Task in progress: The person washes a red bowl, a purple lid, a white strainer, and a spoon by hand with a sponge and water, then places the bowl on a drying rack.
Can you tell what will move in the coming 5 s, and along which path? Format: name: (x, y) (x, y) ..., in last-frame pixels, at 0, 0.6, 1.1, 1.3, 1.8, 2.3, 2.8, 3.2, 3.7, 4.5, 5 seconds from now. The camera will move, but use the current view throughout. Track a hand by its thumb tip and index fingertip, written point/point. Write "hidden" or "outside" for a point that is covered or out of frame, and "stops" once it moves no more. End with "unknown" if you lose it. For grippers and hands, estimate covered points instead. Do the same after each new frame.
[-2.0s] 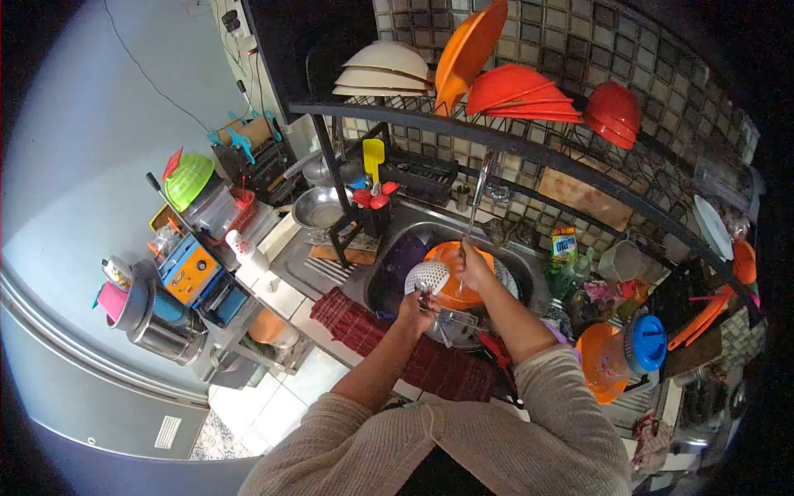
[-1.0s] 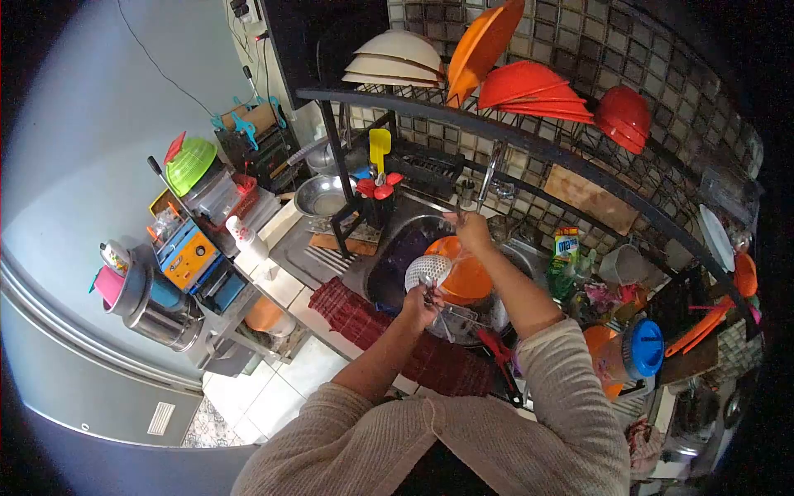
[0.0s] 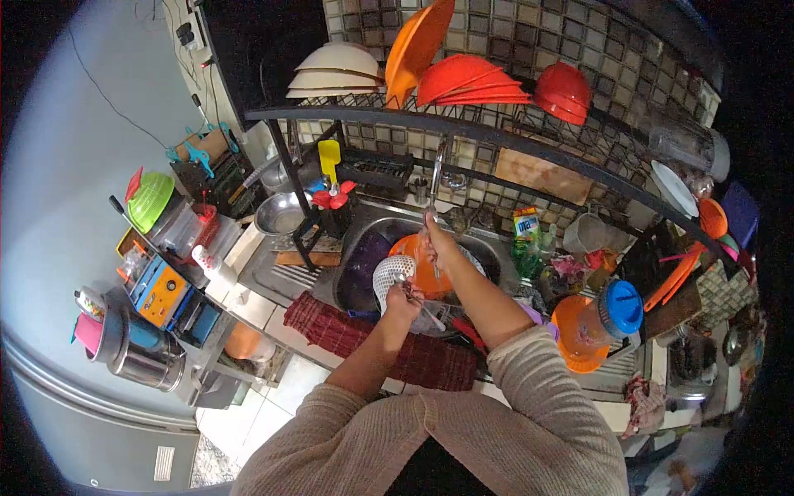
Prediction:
metal spoon: (433, 248) (429, 240) (449, 224) (428, 229) (420, 243) (422, 249) (422, 254) (419, 249) (417, 244) (421, 236) (422, 238)
bunch of metal spoons: (414, 301) (425, 265) (422, 239) (397, 229) (373, 250) (375, 252) (367, 252) stops
left hand: (399, 282)/(408, 280) (429, 246)/(432, 248) (427, 216)/(426, 211) (399, 212)/(399, 210) (372, 227)/(374, 227) (373, 230)/(376, 228) (363, 233)/(366, 231) (362, 234)/(364, 232) (363, 237)/(365, 235) stops
right hand: (429, 214)/(430, 239) (435, 219)/(440, 226) (452, 212)/(449, 225) (429, 197)/(427, 223) (420, 216)/(421, 237) (416, 217)/(415, 228) (433, 224)/(420, 243) (428, 220)/(419, 241) (422, 206)/(414, 225) stops

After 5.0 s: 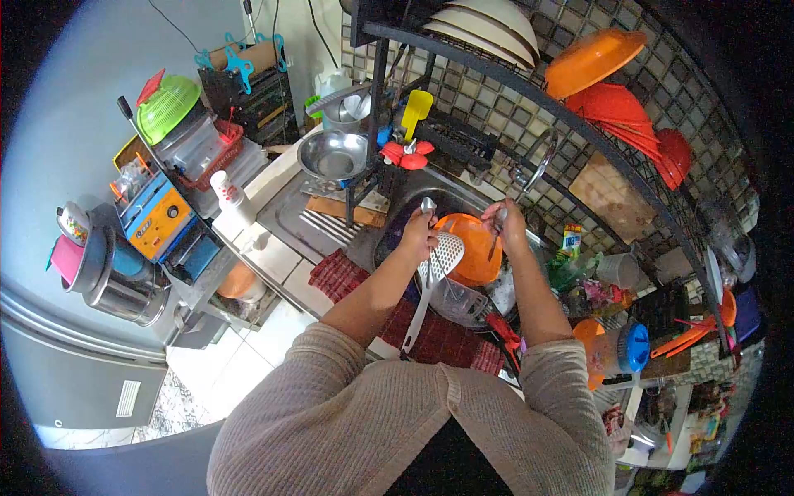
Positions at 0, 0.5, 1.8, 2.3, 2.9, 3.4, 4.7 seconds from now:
metal spoon: (496, 231) (489, 241) (497, 235) (493, 222) (482, 235) (482, 246) (500, 248)
bunch of metal spoons: (429, 229) (428, 229) (427, 231) (428, 231) (425, 233) (427, 234) (429, 263)
left hand: (429, 212)/(430, 211) (427, 212)/(431, 210) (427, 214)/(430, 213) (427, 215)/(431, 213) (424, 215)/(426, 214) (428, 216)/(427, 216) (430, 234)/(433, 233)
right hand: (509, 196)/(491, 211) (496, 199)/(490, 203) (497, 210)/(491, 223) (498, 200)/(490, 209) (487, 228)/(484, 222) (488, 238)/(484, 235) (498, 240)/(497, 237)

